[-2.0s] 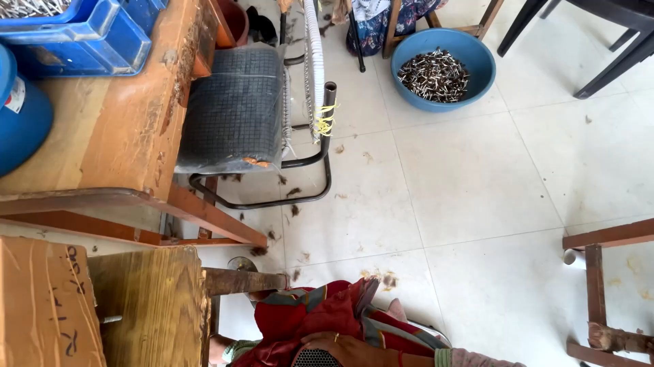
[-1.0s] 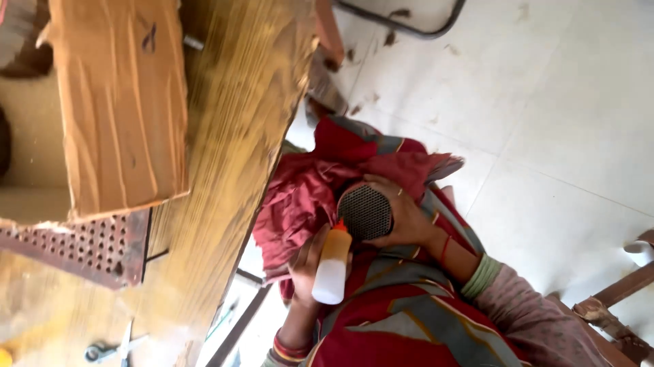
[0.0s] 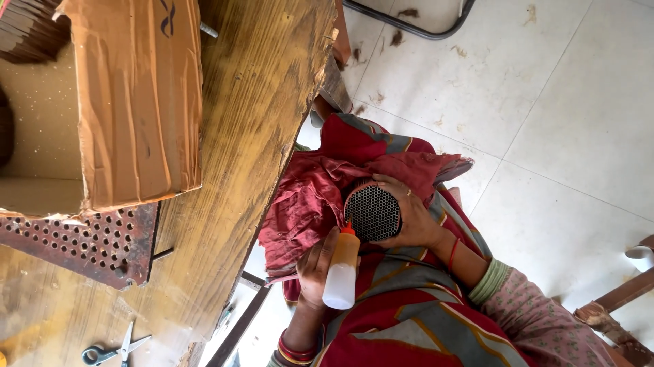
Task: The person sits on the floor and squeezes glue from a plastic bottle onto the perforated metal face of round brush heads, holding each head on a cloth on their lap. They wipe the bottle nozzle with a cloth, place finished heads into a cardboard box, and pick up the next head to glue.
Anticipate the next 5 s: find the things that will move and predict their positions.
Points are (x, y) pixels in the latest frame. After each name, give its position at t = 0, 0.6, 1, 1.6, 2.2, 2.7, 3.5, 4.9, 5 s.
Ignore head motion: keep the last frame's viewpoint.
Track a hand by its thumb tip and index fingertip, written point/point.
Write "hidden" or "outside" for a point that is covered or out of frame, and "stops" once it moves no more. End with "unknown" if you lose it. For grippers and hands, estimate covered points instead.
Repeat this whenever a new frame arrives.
left hand: (358, 255)/(334, 230) (358, 257)/(335, 234) (359, 259)/(334, 236) (360, 263)/(334, 237) (362, 264)/(336, 241) (361, 267)/(337, 246) (360, 266)/(337, 243) (353, 245)/(334, 226) (353, 243)/(333, 223)

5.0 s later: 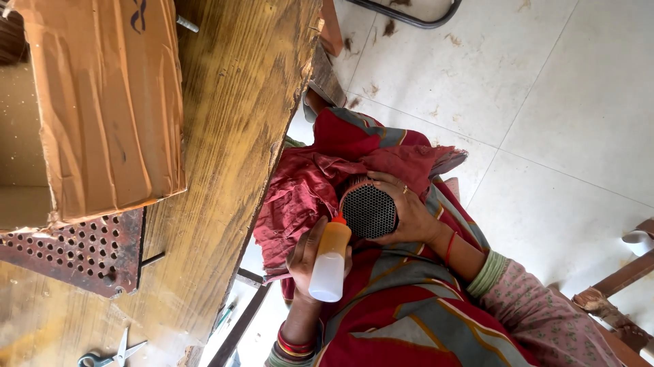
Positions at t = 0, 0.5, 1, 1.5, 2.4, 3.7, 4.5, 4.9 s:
plastic glue bottle with red nozzle: (330, 260) (335, 263) (338, 259) (339, 260) (339, 266) (338, 272) stops
left hand: (347, 242)/(326, 224) (354, 244)/(330, 227) (354, 243)/(329, 224) (355, 244)/(329, 225) (356, 250)/(331, 233) (355, 254)/(331, 238) stops

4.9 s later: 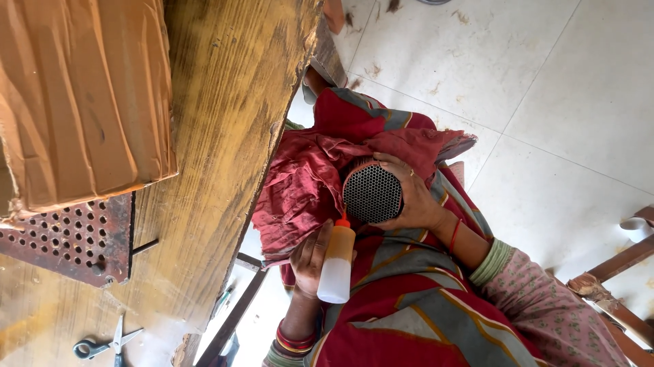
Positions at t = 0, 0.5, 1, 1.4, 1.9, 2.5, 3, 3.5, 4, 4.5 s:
plastic glue bottle with red nozzle: (337, 262) (338, 267) (333, 265) (337, 250) (338, 253) (337, 253) (334, 258) (335, 260) (339, 258) (346, 249)
left hand: (354, 247)/(329, 227) (356, 251)/(330, 231) (352, 248)/(329, 231) (354, 233)/(328, 215) (354, 235)/(331, 221) (355, 237)/(329, 223) (353, 241)/(327, 224) (353, 244)/(327, 227) (360, 241)/(340, 226) (365, 233)/(339, 211)

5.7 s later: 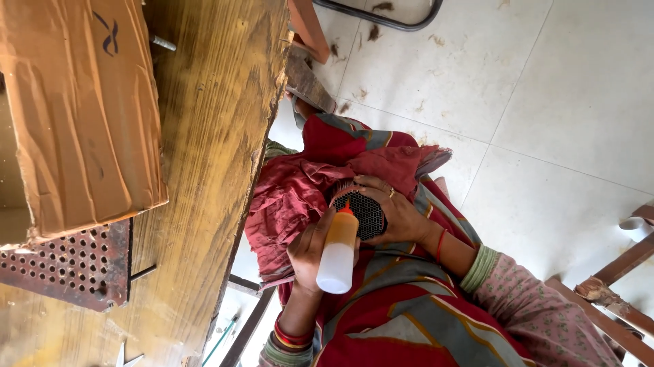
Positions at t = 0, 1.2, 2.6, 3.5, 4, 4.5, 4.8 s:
round brush head bundle with orange band: (359, 212) (357, 208) (360, 200) (360, 191) (359, 191) (364, 183) (367, 181)
plastic glue bottle with red nozzle: (339, 251) (346, 262) (334, 262) (369, 259) (369, 252) (324, 268) (337, 267)
left hand: (357, 234)/(333, 216) (365, 246)/(342, 224) (358, 248)/(336, 223) (386, 247)/(365, 218) (387, 239)/(366, 209) (348, 258)/(326, 228) (355, 255)/(335, 228)
right hand: (362, 241)/(360, 189) (361, 241)/(363, 187) (361, 235)/(370, 175) (357, 212)/(376, 172) (358, 211)/(374, 173) (361, 217)/(381, 156) (362, 216)/(384, 155)

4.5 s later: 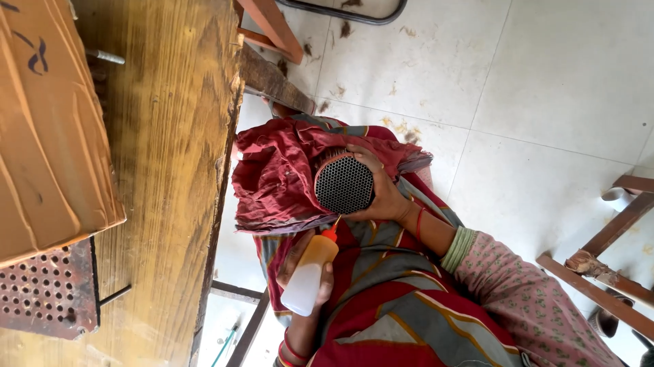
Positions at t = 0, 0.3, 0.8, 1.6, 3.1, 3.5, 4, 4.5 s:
round brush head bundle with orange band: (343, 182) (346, 180) (342, 186) (343, 186) (353, 169) (368, 158) (416, 145) (410, 149)
plastic glue bottle with red nozzle: (310, 273) (322, 270) (346, 256) (335, 242) (320, 265) (287, 269) (268, 251) (291, 262)
dark red cloth rag: (291, 171) (291, 171) (291, 171) (291, 171) (361, 109) (378, 97) (437, 67) (451, 76)
left hand: (333, 260)/(309, 233) (340, 256)/(318, 231) (360, 243)/(333, 218) (349, 228)/(320, 206) (345, 249)/(319, 216) (317, 263)/(302, 225) (277, 247)/(288, 215) (322, 250)/(295, 199)
right hand: (345, 217)/(357, 155) (346, 215)/(360, 153) (346, 215)/(354, 161) (347, 217)/(352, 164) (340, 204)/(383, 148) (345, 202)/(408, 134) (367, 185)/(480, 122) (367, 187)/(479, 129)

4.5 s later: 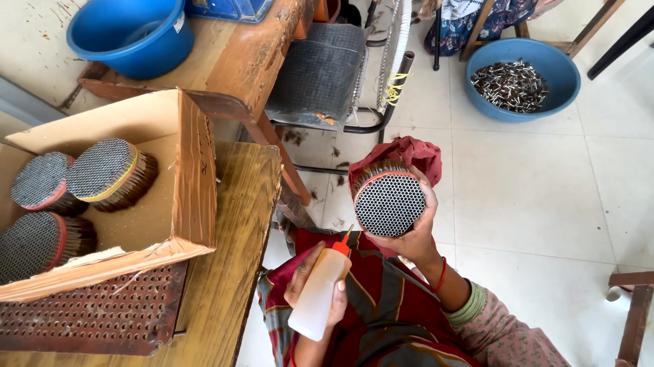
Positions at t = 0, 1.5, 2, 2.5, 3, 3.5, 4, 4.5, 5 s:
round brush head bundle with orange band: (388, 200) (380, 207) (379, 207) (377, 206) (379, 206) (294, 258) (421, 208) (406, 216) (362, 241)
plastic glue bottle with red nozzle: (320, 292) (342, 290) (345, 291) (347, 292) (350, 292) (330, 287) (314, 283) (324, 281) hidden
dark red cloth rag: (401, 156) (390, 165) (389, 165) (387, 165) (389, 165) (311, 213) (468, 174) (408, 171) (378, 233)
left hand: (341, 275)/(318, 246) (362, 268)/(336, 248) (363, 269)/(339, 252) (365, 270)/(342, 251) (369, 271)/(345, 253) (337, 326)/(329, 303) (329, 302)/(324, 270) (344, 274)/(331, 243) unknown
right hand: (368, 234)/(423, 179) (362, 239)/(408, 186) (360, 238)/(406, 185) (358, 235)/(405, 185) (359, 236)/(406, 184) (300, 295)/(313, 233) (399, 238)/(459, 188) (385, 247)/(441, 192) (393, 274)/(386, 217)

